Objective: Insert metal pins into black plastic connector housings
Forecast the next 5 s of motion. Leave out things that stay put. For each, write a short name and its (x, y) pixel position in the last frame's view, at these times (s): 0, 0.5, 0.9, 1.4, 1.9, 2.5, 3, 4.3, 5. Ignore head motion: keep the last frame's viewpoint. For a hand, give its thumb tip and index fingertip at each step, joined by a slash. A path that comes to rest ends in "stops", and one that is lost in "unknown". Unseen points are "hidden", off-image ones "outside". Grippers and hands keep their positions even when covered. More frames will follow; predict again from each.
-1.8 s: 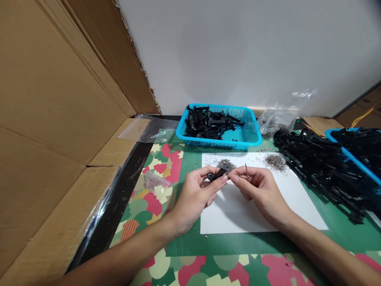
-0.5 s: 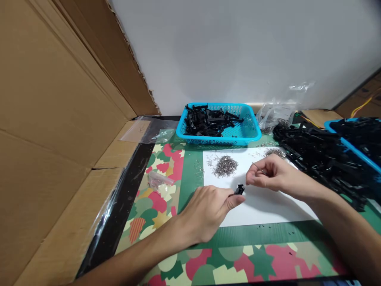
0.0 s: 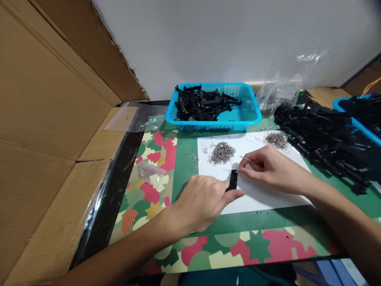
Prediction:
black plastic connector housing: (233, 181) (231, 179) (230, 179) (230, 175) (230, 180) (230, 178) (230, 183) (217, 159) (205, 146)
thin metal rod tool: (248, 160) (243, 164) (241, 168) (244, 161) (258, 140) (245, 154) (241, 153) (243, 147) (239, 157)
left hand: (245, 191)/(221, 202) (241, 187)/(217, 203) (241, 185)/(217, 205) (237, 180)/(213, 201) (231, 185)/(215, 203) (232, 184)/(217, 202) (235, 187)/(217, 203) (215, 160)/(217, 183) (215, 153)/(217, 149)
right hand: (241, 172)/(244, 179) (238, 168)/(251, 178) (239, 170)/(243, 179) (236, 163)/(246, 178) (248, 135)/(239, 153) (235, 165)/(236, 169) (233, 164)/(235, 169) (240, 147)/(241, 156) (232, 161)/(230, 164)

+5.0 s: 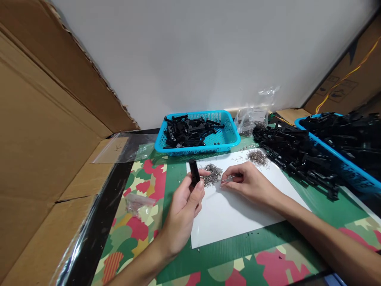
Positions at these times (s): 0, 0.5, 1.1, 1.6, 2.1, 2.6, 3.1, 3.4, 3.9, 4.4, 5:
black plastic connector housing: (195, 173) (210, 180) (214, 183) (216, 184) (219, 188) (220, 194) (223, 188) (222, 190) (227, 196) (224, 199) (223, 202)
thin metal rod tool: (229, 179) (248, 200) (243, 203) (240, 210) (239, 208) (239, 210) (241, 198) (243, 164) (241, 166) (236, 184) (230, 180)
left hand: (204, 179)/(207, 174) (210, 189)/(216, 178) (211, 191)/(215, 179) (213, 192)/(217, 187) (213, 194)/(216, 184) (212, 188)/(217, 194) (219, 201)/(216, 191) (218, 200)/(217, 192) (221, 203)/(223, 199) (223, 204)/(223, 201) (225, 206)/(224, 205)
right hand: (222, 184)/(221, 187) (224, 192)/(215, 199) (223, 194)/(215, 198) (226, 193)/(218, 200) (220, 202)/(221, 202) (225, 193)/(219, 200) (227, 191)/(223, 197) (232, 166)/(230, 174) (231, 173)/(234, 181) (225, 190)/(231, 196) (225, 192)/(227, 198)

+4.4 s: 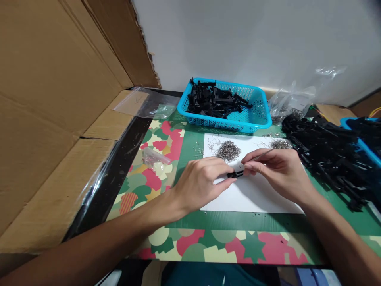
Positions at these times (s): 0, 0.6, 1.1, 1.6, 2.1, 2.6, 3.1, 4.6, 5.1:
black plastic connector housing: (235, 174) (233, 177) (234, 177) (241, 164) (324, 102) hidden hidden hidden hidden
thin metal rod tool: (256, 161) (249, 156) (243, 162) (284, 130) (265, 133) (251, 135) (250, 138) (256, 143) (274, 159)
left hand: (234, 178)/(234, 175) (235, 180)/(234, 180) (233, 180)/(232, 182) (233, 171)/(236, 166) (318, 101)/(308, 97) unknown
right hand: (243, 165)/(246, 172) (241, 167)/(241, 173) (238, 171)/(237, 178) (266, 138)/(263, 146) (252, 138)/(251, 144) (246, 139)/(242, 144) (244, 143)/(245, 151) (250, 143)/(247, 145) (254, 151)/(254, 158)

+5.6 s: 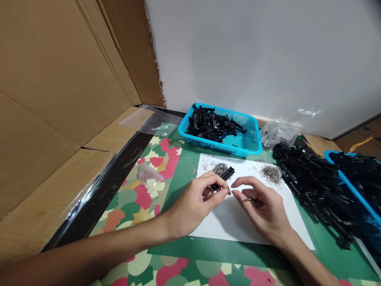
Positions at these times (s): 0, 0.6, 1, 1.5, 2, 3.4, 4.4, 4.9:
black plastic connector housing: (223, 178) (224, 179) (224, 180) (222, 177) (227, 186) (227, 201) stops
thin metal rod tool: (250, 199) (251, 210) (248, 214) (256, 198) (267, 178) (244, 185) stops
left hand: (230, 189)/(229, 196) (230, 189)/(229, 197) (232, 192)/(229, 198) (230, 190)/(228, 195) (231, 197)/(235, 195) (237, 210)/(233, 210) (237, 212)/(235, 195) (238, 211)/(234, 195)
right hand: (235, 193)/(232, 192) (237, 194)/(233, 195) (239, 195)/(232, 197) (234, 192)/(230, 193) (245, 184)/(246, 189) (238, 195)/(244, 201) (239, 194)/(244, 202) (238, 193)/(244, 204)

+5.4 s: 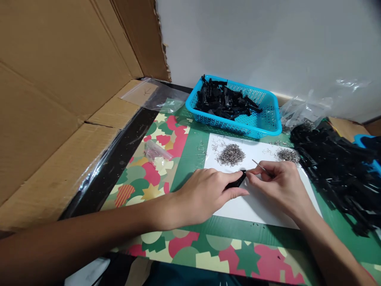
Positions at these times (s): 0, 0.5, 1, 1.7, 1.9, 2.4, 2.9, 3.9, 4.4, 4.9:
black plastic connector housing: (237, 180) (237, 181) (238, 180) (237, 182) (237, 183) (239, 181) (238, 178) (222, 141) (226, 146) (229, 150)
thin metal rod tool: (260, 166) (257, 166) (278, 155) (262, 162) (261, 162) (262, 166) (263, 164) (250, 162) (253, 171) (249, 169)
left hand: (248, 191)/(244, 175) (247, 193)/(245, 176) (243, 192)/(244, 175) (245, 197)/(242, 177) (245, 199)/(242, 177) (245, 193)/(246, 178) (242, 187)/(246, 178) (227, 151)/(227, 155) (232, 159)/(235, 164) (237, 165)/(240, 166)
right hand: (249, 174)/(257, 186) (247, 175)/(256, 188) (270, 155)/(252, 156) (248, 169)/(249, 175) (248, 169)/(247, 176) (248, 171)/(248, 177) (246, 169)/(248, 177) (239, 163)/(236, 166) (246, 171)/(242, 174) (242, 170)/(239, 173)

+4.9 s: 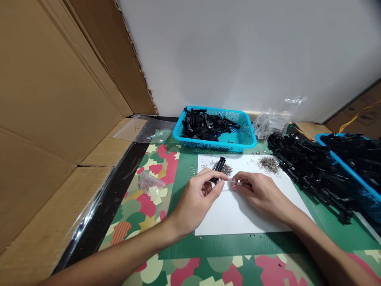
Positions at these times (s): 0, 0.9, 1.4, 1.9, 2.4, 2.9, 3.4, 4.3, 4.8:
black plastic connector housing: (218, 169) (217, 170) (222, 171) (222, 171) (225, 170) (230, 175) (233, 177) (233, 185) (235, 189)
thin metal rod tool: (240, 183) (246, 177) (252, 191) (255, 188) (258, 206) (249, 210) (248, 202) (257, 182) (269, 165)
left hand: (226, 182)/(230, 182) (232, 187)/(223, 189) (231, 186)/(228, 188) (230, 186)/(229, 189) (223, 181)/(225, 180) (229, 189)/(230, 169) (229, 190)/(233, 174) (227, 189)/(226, 186) (230, 193)/(230, 187)
right hand: (234, 185)/(232, 188) (229, 185)/(226, 191) (236, 186)/(230, 189) (235, 188)/(233, 192) (243, 188)/(240, 193) (241, 188)/(234, 196) (241, 187)/(231, 192) (242, 177)/(233, 182) (262, 153)/(249, 171)

